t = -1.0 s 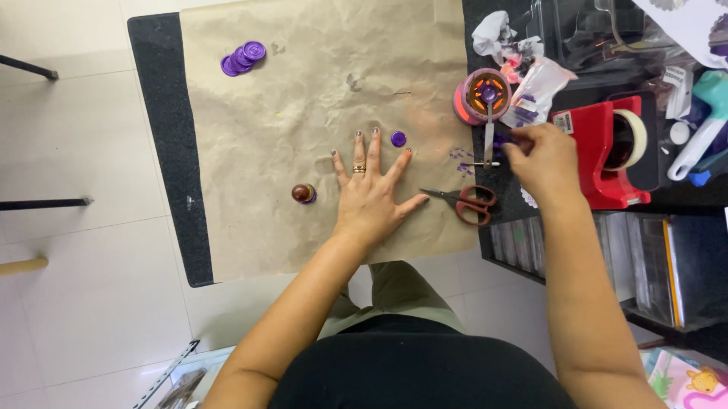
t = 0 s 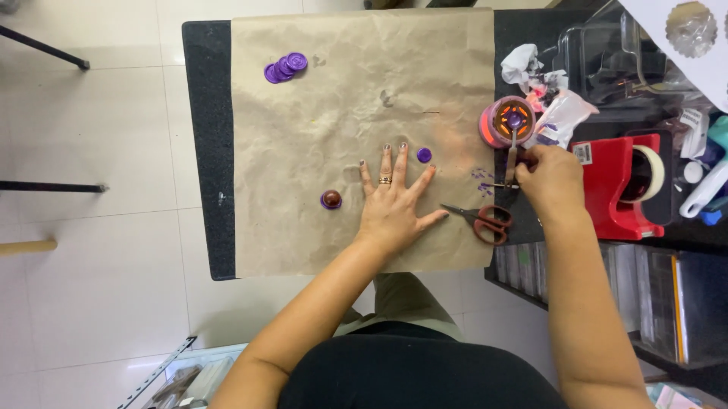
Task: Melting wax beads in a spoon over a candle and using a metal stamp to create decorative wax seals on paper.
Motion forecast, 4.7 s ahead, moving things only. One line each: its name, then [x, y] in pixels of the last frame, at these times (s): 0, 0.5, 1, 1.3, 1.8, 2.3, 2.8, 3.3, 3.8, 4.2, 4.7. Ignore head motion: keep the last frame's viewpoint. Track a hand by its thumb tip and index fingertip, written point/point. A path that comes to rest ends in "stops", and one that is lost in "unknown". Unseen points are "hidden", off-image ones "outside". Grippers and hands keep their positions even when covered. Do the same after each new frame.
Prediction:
right hand: [521, 167]/[525, 160] [523, 165]/[526, 160] [534, 160]/[533, 159] [544, 128]/[538, 123] [550, 124]/[544, 123] [525, 166]/[519, 159] [526, 164]/[522, 161] [522, 125]/[520, 115] [531, 154]/[533, 150] [543, 161]/[525, 151] [547, 137]/[540, 130]

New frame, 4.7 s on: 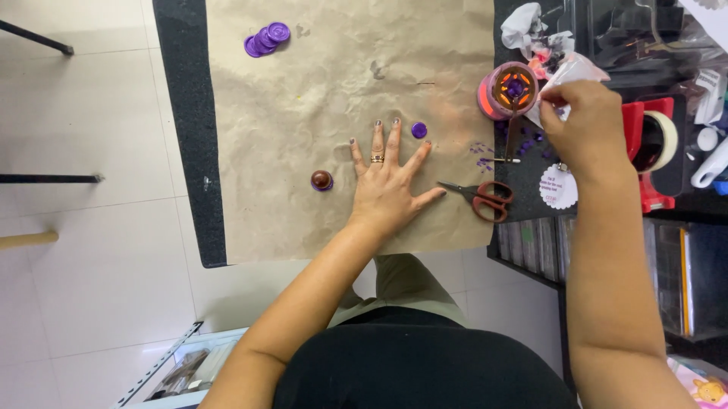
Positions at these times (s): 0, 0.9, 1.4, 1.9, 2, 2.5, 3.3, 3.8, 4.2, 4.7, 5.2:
left hand: [444, 191]/[430, 145] [443, 191]/[428, 145] [443, 191]/[427, 145] [442, 191]/[427, 147] [445, 198]/[430, 156] [334, 210]/[294, 192] [335, 190]/[306, 140] stops
right hand: [550, 105]/[543, 98] [558, 100]/[542, 87] [545, 89]/[531, 84] [516, 94]/[498, 84] [446, 131]/[430, 125] [338, 187]/[323, 161] [320, 183]/[315, 174] stops

